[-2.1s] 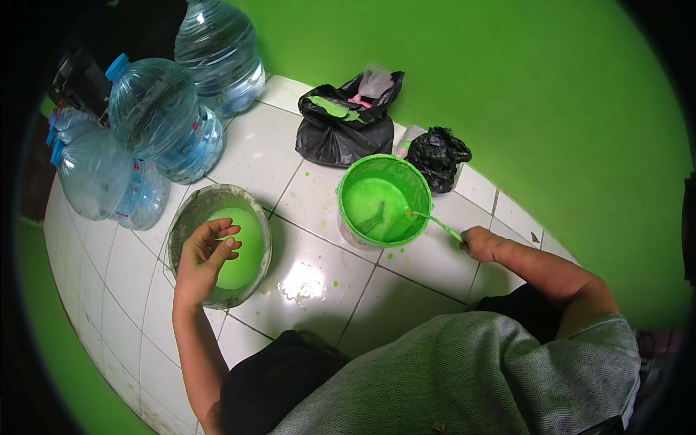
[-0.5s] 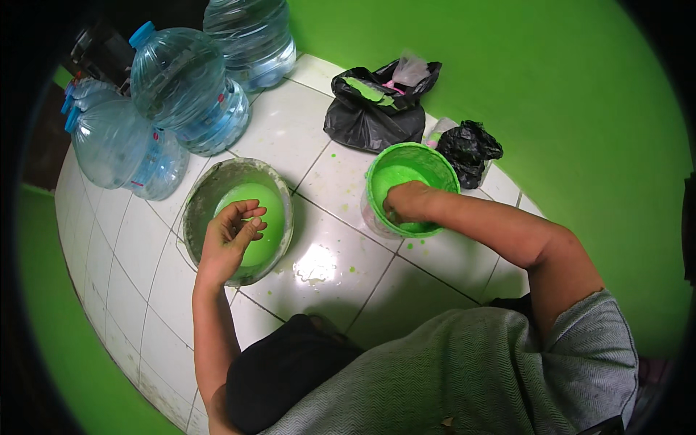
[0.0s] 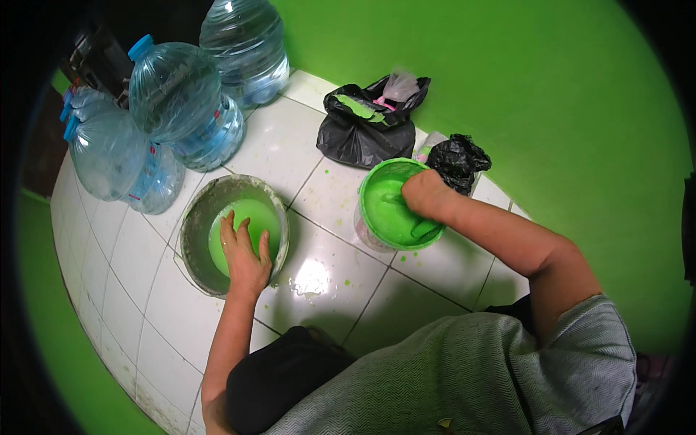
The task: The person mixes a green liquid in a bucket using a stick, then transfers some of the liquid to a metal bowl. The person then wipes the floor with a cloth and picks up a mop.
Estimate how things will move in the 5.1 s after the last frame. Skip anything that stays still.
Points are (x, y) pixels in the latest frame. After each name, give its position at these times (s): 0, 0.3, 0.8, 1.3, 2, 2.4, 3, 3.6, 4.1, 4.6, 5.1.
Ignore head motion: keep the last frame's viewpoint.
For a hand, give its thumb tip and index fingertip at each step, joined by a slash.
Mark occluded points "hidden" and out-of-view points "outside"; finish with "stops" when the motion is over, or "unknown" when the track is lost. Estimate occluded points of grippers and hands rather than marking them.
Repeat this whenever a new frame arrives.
paint-covered stirring stick: (398, 200) (393, 198) (385, 194) (390, 188) (387, 194) (386, 196) (388, 215) (382, 198) (390, 210) (391, 198) (393, 187)
left hand: (263, 236)/(246, 221) (274, 244)/(257, 229) (276, 242)/(260, 230) stops
right hand: (414, 199)/(416, 197) (402, 213)/(405, 212) (398, 195)/(400, 193) (401, 196)/(403, 196) (405, 224)/(403, 221) (398, 194)/(399, 191) (402, 224)/(401, 220) (397, 199)/(396, 196) (404, 213)/(404, 210) (406, 223)/(407, 218) (403, 192)/(404, 190)

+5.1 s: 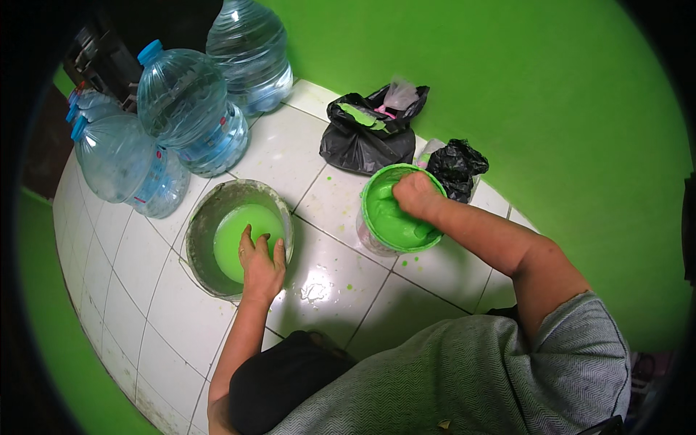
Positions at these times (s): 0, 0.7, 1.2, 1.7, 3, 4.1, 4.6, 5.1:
paint-covered stirring stick: (390, 194) (388, 224) (390, 191) (393, 212) hidden hidden (379, 210) (380, 211)
right hand: (400, 199)/(402, 197) (404, 230)/(402, 227) (418, 198)/(413, 191) (403, 215)/(405, 210) (402, 211)/(403, 207) (402, 231)/(399, 226) (389, 207)/(392, 204) (396, 220)/(396, 217)

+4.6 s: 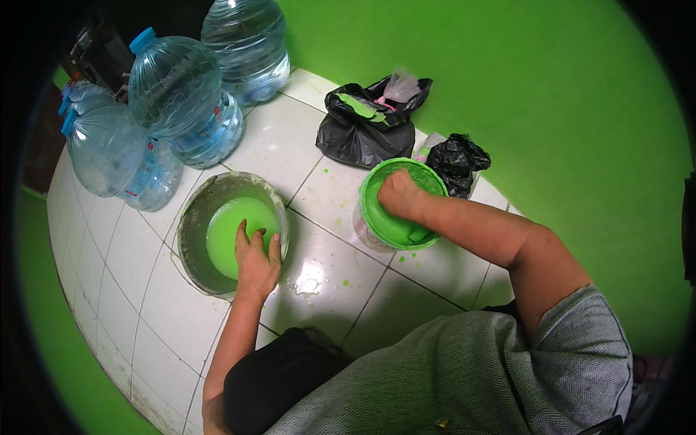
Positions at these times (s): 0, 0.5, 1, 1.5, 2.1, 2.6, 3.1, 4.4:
right hand: (392, 200)/(394, 197) (398, 213)/(398, 210) (391, 213)/(390, 208) (400, 200)/(402, 199) (389, 207)/(392, 204) (406, 214)/(407, 209) (397, 201)/(398, 200) (402, 222)/(404, 220)

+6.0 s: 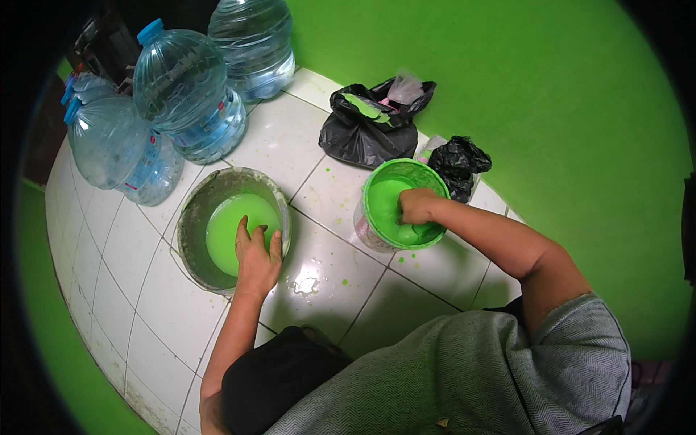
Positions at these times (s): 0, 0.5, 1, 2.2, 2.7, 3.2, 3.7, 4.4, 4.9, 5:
green paint bucket: (403, 206) (403, 206) (403, 206) (403, 206) (403, 206) (402, 208) (378, 213) (360, 215) stops
paint roller with wire handle: (425, 227) (450, 208) (444, 226) (381, 247) stops
paint-covered stirring stick: (400, 217) (424, 224) hidden (391, 195) (385, 214) hidden hidden (344, 200) (347, 229) (341, 223)
right hand: (401, 221)/(406, 214) (445, 210)/(453, 204) (442, 234)/(449, 227) (406, 204)/(403, 197) (393, 220)/(394, 218) (405, 218)/(407, 216) (372, 205)/(374, 204) (354, 204)/(356, 203) (360, 232)/(360, 229) (354, 227)/(355, 225)

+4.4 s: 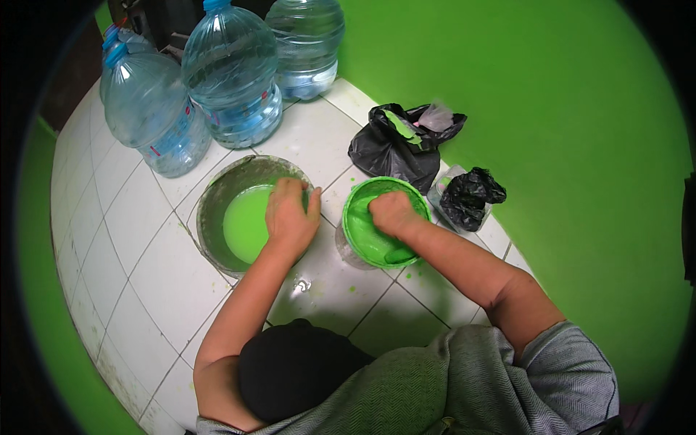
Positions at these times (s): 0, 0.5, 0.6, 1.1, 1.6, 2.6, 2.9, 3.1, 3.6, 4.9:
paint-covered stirring stick: (370, 209) (368, 236) (364, 230) (367, 222) (369, 213) (375, 238) (365, 238) (360, 227) (373, 218) (373, 204)
left hand: (318, 195)/(304, 191) (305, 215)/(287, 202) (304, 215)/(287, 202) unknown
right hand: (377, 214)/(379, 214) (379, 241)/(379, 239) (375, 236)/(375, 235) (383, 221)/(385, 221) (379, 221)/(379, 221) (390, 246)/(388, 244) (379, 242)/(376, 242) (371, 231)/(369, 230) (383, 223)/(384, 222) (383, 215)/(384, 214)

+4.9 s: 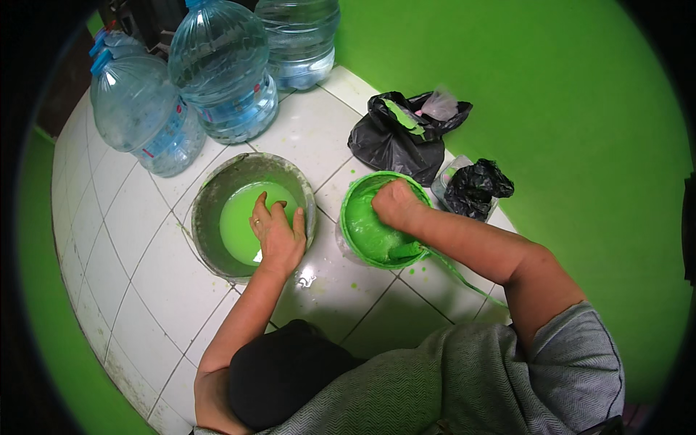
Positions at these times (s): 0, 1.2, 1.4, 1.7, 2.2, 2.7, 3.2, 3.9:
paint-covered stirring stick: (375, 198) (374, 207) (372, 208) (369, 210) (364, 213) (359, 215) hidden hidden
right hand: (385, 209)/(386, 208) (386, 213)/(388, 212) (396, 221)/(397, 220) (379, 233)/(379, 230) (389, 215)/(391, 214) (371, 221)/(372, 219) (393, 227)/(395, 224) (393, 224)/(395, 222)

